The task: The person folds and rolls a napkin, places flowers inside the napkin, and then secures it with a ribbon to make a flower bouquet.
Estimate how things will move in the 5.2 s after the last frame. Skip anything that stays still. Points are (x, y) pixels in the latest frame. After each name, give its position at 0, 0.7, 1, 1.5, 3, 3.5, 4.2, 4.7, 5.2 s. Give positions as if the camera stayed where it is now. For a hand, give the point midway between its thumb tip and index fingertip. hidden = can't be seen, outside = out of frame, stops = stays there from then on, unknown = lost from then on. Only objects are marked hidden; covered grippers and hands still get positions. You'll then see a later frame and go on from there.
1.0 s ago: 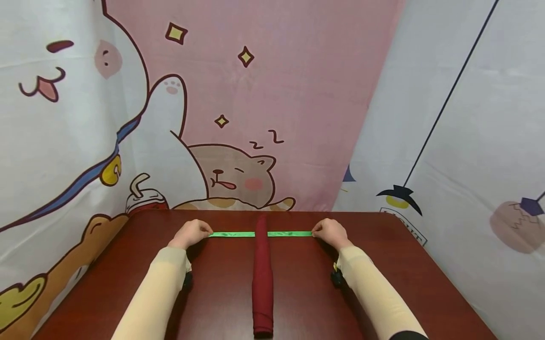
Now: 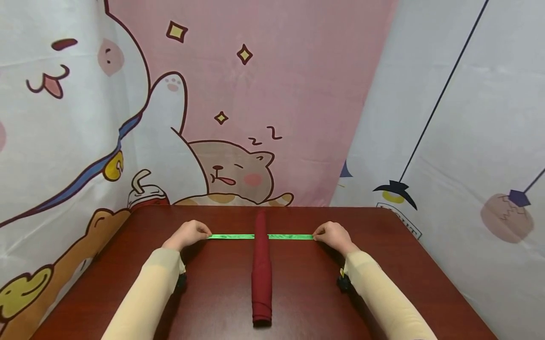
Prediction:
green satin ribbon: (253, 236) (252, 245) (251, 249) stops
left hand: (214, 237) (213, 246) (212, 249) (211, 250) (260, 244) stops
right hand: (320, 239) (324, 245) (324, 249) (324, 247) (273, 243) (276, 241) (277, 247) (274, 249) (268, 252)

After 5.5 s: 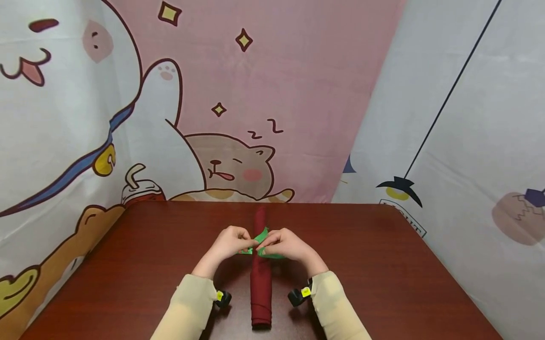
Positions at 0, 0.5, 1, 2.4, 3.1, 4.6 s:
left hand: (259, 246) (263, 244) (267, 235) (203, 228) (195, 252) (261, 235)
right hand: (266, 251) (269, 240) (270, 237) (312, 232) (321, 251) (273, 236)

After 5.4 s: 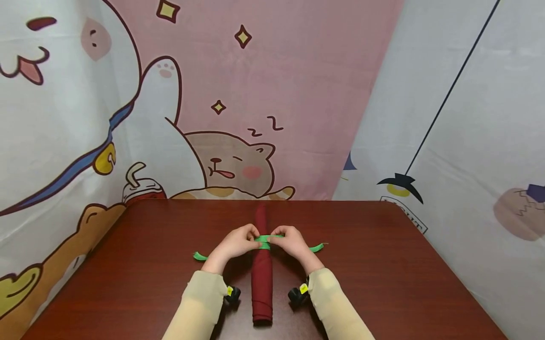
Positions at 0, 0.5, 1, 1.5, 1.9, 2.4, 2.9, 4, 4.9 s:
right hand: (276, 239) (276, 238) (274, 240) (274, 240) (280, 236) (277, 241) (269, 246) (278, 244) (267, 248)

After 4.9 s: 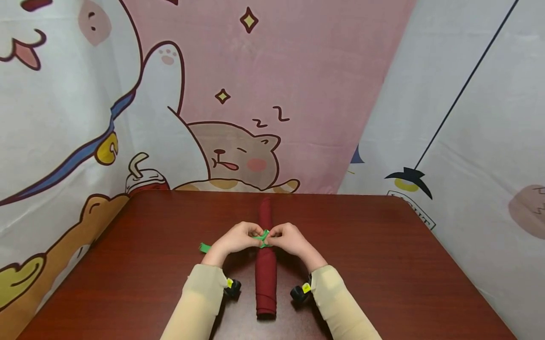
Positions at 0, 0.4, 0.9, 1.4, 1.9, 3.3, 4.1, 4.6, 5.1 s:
right hand: (272, 242) (281, 239) (276, 241) (273, 242) (283, 238) (274, 241) (275, 241) (277, 243) (276, 245)

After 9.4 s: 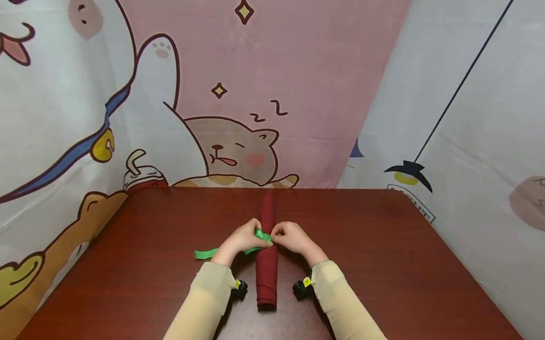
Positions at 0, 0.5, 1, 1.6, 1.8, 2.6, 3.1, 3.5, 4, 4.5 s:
right hand: (279, 238) (280, 236) (279, 240) (279, 240) (280, 237) (279, 230) (285, 227) stops

